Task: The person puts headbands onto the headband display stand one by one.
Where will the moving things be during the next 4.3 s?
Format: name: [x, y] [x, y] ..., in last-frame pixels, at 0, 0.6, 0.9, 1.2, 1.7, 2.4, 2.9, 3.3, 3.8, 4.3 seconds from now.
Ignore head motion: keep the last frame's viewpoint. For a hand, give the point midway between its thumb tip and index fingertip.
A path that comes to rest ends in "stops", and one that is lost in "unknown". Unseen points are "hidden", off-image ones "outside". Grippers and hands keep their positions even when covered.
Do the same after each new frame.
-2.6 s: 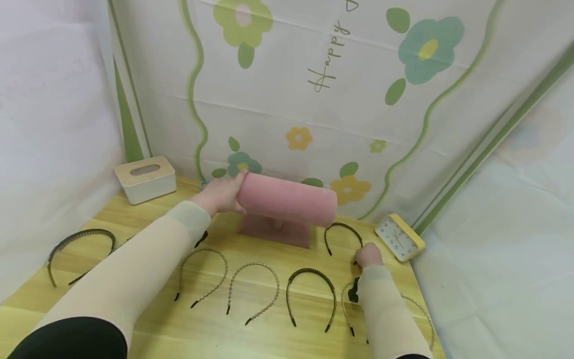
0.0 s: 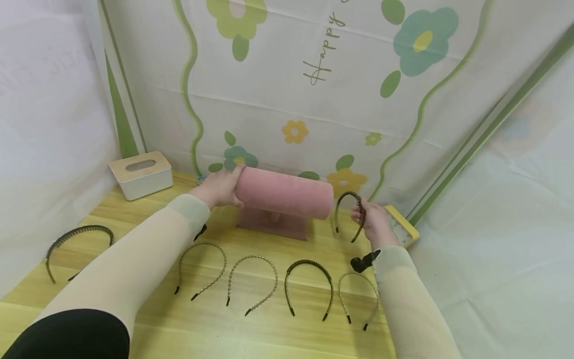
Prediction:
dark toothed headband: [351, 209] [350, 201] [348, 199] [343, 197] [333, 198] [323, 201] [317, 200] [315, 198] [299, 196] [280, 194]
right hand: [361, 200] [359, 202] [358, 190] [350, 183] [336, 181] [322, 183] [322, 184] [314, 191] [296, 189] [277, 186]

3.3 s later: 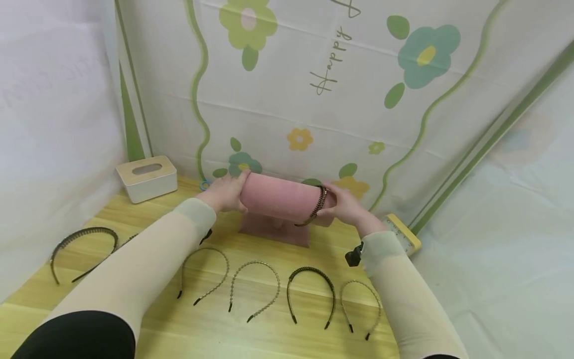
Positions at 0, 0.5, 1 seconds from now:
dark toothed headband: [319, 204] [303, 202] [285, 199]
right hand: [319, 198] [301, 195] [282, 191]

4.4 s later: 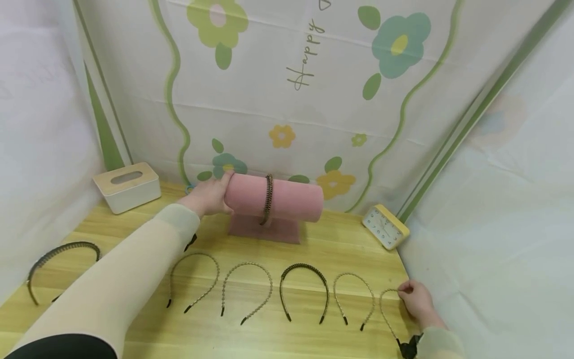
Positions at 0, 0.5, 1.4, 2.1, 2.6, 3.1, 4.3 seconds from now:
thin rhinestone headband: [399, 309] [399, 311] [409, 305] [404, 276] [380, 248] [358, 225] [329, 207]
right hand: [403, 295] [408, 300] [417, 292] [399, 262] [380, 234] [361, 208] [333, 183]

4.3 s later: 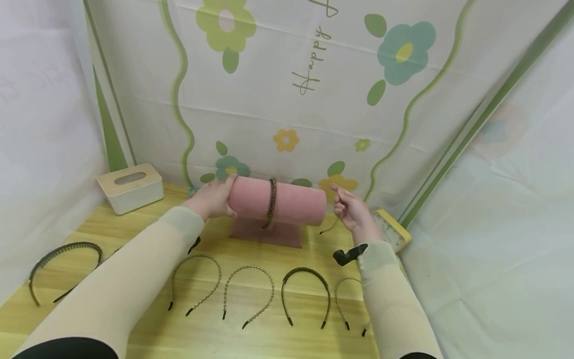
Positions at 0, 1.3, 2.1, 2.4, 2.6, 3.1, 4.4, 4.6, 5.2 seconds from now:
thin rhinestone headband: [334, 211] [319, 204] [319, 208] [318, 209] [318, 209] [316, 207] [297, 206] [292, 205] [281, 205]
right hand: [337, 187] [319, 184] [322, 189] [316, 194] [315, 196] [313, 199] [292, 198] [286, 196] [274, 195]

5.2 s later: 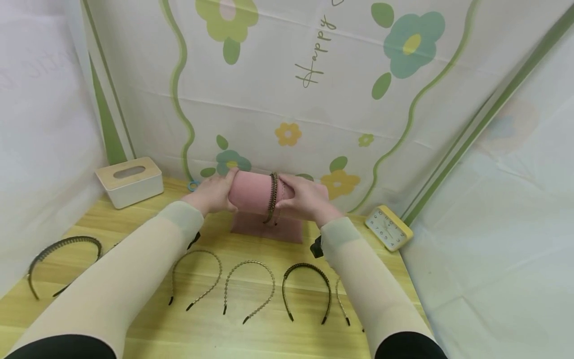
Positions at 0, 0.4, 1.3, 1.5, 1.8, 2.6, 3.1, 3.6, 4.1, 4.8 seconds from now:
thin rhinestone headband: [343, 298] [343, 298] [343, 298] [343, 298] [343, 298] [360, 298] [362, 288] [362, 261] [361, 235] [348, 225]
right hand: [275, 190] [274, 189] [330, 205] [343, 224] [357, 266] [357, 276] [363, 267] [374, 245] [370, 225] [354, 210]

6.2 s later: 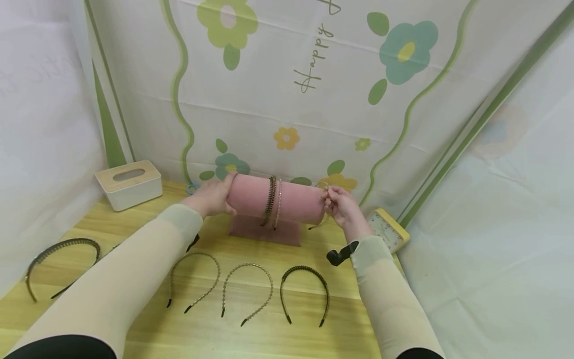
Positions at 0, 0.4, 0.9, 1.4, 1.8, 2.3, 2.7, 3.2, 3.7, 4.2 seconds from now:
thin rhinestone headband: [323, 205] [321, 205] [321, 204] [321, 206] [320, 208] [320, 207] [315, 206] [301, 204] [288, 203] [281, 204]
right hand: [327, 188] [324, 186] [321, 188] [320, 188] [322, 186] [315, 199] [310, 198] [296, 195] [284, 193] [282, 192]

